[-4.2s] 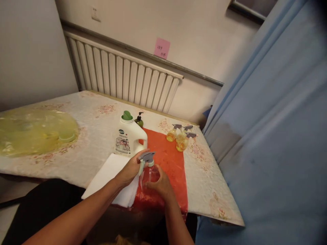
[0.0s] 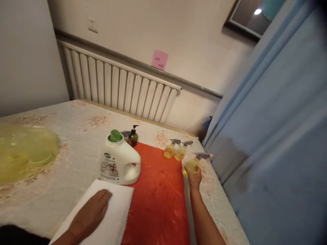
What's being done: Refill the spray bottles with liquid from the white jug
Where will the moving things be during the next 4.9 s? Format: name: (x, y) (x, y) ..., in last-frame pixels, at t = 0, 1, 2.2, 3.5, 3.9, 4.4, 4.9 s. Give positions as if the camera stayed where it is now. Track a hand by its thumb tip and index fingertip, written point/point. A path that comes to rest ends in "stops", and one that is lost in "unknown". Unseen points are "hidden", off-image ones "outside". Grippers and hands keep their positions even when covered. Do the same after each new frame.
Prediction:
ribbed yellow bottle: (192, 167) outside outside outside outside (143, 222) (141, 151)
grey trigger spray head with tube: (203, 157) (133, 227) (131, 236) (107, 205) (94, 189) (43, 186) (101, 196)
left hand: (106, 201)/(111, 195) outside/(141, 226) outside/(133, 239) (119, 217)/(125, 200) (109, 207)/(117, 191) (71, 190)/(81, 183) (108, 205)/(117, 199)
right hand: (186, 166)/(193, 165) outside/(128, 228) outside/(129, 235) outside/(133, 223) outside/(131, 223) (140, 229)/(150, 200) (142, 159)/(145, 142)

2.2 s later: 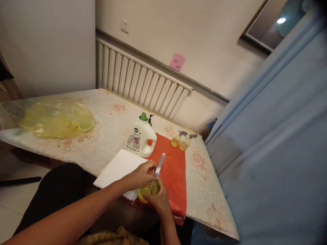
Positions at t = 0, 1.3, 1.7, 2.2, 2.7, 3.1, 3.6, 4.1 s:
ribbed yellow bottle: (149, 190) (147, 188) (147, 187) (159, 173) (162, 129) (156, 120) (154, 118) (153, 118)
grey trigger spray head with tube: (160, 165) (149, 146) (144, 136) (114, 132) (135, 152) stops
left hand: (158, 177)/(157, 173) (154, 155)/(154, 151) (150, 148)/(152, 144) (123, 141)/(125, 140) (137, 159)/(141, 159) (137, 158)/(140, 158) stops
right hand: (145, 195)/(150, 178) (143, 195)/(152, 175) (143, 194)/(151, 174) (156, 178)/(163, 165) (161, 135)/(164, 124) (160, 126)/(158, 114) (161, 123)/(157, 112) (161, 121)/(155, 112)

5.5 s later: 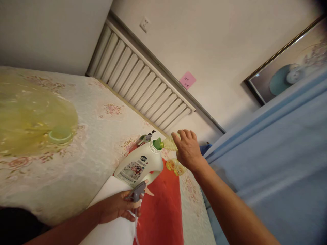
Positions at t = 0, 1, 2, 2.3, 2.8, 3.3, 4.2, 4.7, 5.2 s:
ribbed yellow bottle: (171, 144) (177, 195) (168, 231) (165, 233) (161, 239) outside outside outside outside
grey trigger spray head with tube: (138, 191) (139, 188) (164, 189) (169, 206) (168, 208) (169, 207) (170, 210) (176, 215) (173, 216)
left hand: (139, 202)/(142, 198) (143, 201)/(143, 193) (175, 205)/(169, 189) (177, 224)/(174, 206) (175, 228)/(173, 209) (174, 227)/(173, 210) (173, 231)/(169, 214) (179, 238)/(178, 211) (177, 239)/(177, 211)
right hand: (181, 147)/(173, 134) (174, 201)/(179, 185) (168, 239)/(174, 216) (161, 241)/(169, 214) outside/(162, 218) outside/(162, 223) outside/(160, 227) outside/(159, 230) outside/(157, 232)

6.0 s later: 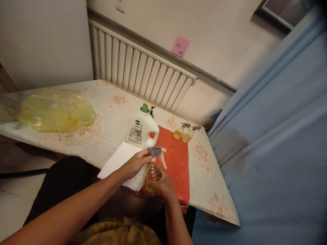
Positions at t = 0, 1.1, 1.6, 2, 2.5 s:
ribbed yellow bottle: (152, 178) (153, 179) (152, 179) (155, 177) (165, 161)
grey trigger spray head with tube: (155, 152) (154, 149) (155, 149) (158, 150) (169, 140)
left hand: (156, 158)/(160, 152) (156, 155)/(157, 154) (156, 155)/(159, 154) (158, 158)/(162, 156) (161, 151)/(162, 149)
right hand: (147, 183)/(149, 167) (147, 183)/(151, 165) (147, 184)/(151, 166) (149, 181)/(153, 163) (160, 164)/(165, 154)

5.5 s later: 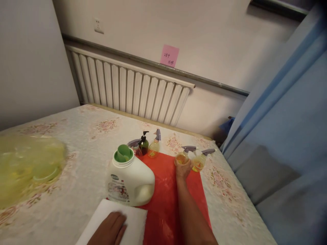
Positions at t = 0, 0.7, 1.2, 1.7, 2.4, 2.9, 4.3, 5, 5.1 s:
round yellow bottle: (182, 160) outside outside outside outside outside (171, 184) (150, 150) (150, 150)
grey trigger spray head with tube: (189, 149) (183, 211) outside outside outside outside (88, 227) (85, 234) (85, 235)
left hand: (126, 227)/(126, 218) (137, 227)/(140, 215) outside outside outside outside (99, 229)/(103, 221) (94, 238)/(103, 229) (93, 238)/(103, 229)
right hand: (178, 158)/(187, 158) outside/(171, 222) outside outside outside outside (162, 201)/(169, 170) (154, 163)/(144, 143) (154, 162)/(144, 143)

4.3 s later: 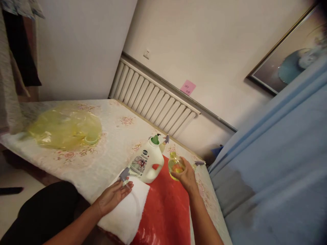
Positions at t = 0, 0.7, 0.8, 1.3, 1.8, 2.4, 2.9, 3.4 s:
round yellow bottle: (176, 167) (167, 143) (167, 144) (167, 143) (168, 142) (167, 141) (165, 138) (166, 142)
right hand: (172, 171)/(179, 157) (172, 150)/(169, 137) (173, 149)/(169, 137) (174, 148)/(169, 136) (175, 146)/(169, 135) (173, 143)/(166, 133) (170, 140)/(164, 132) (173, 147)/(167, 136)

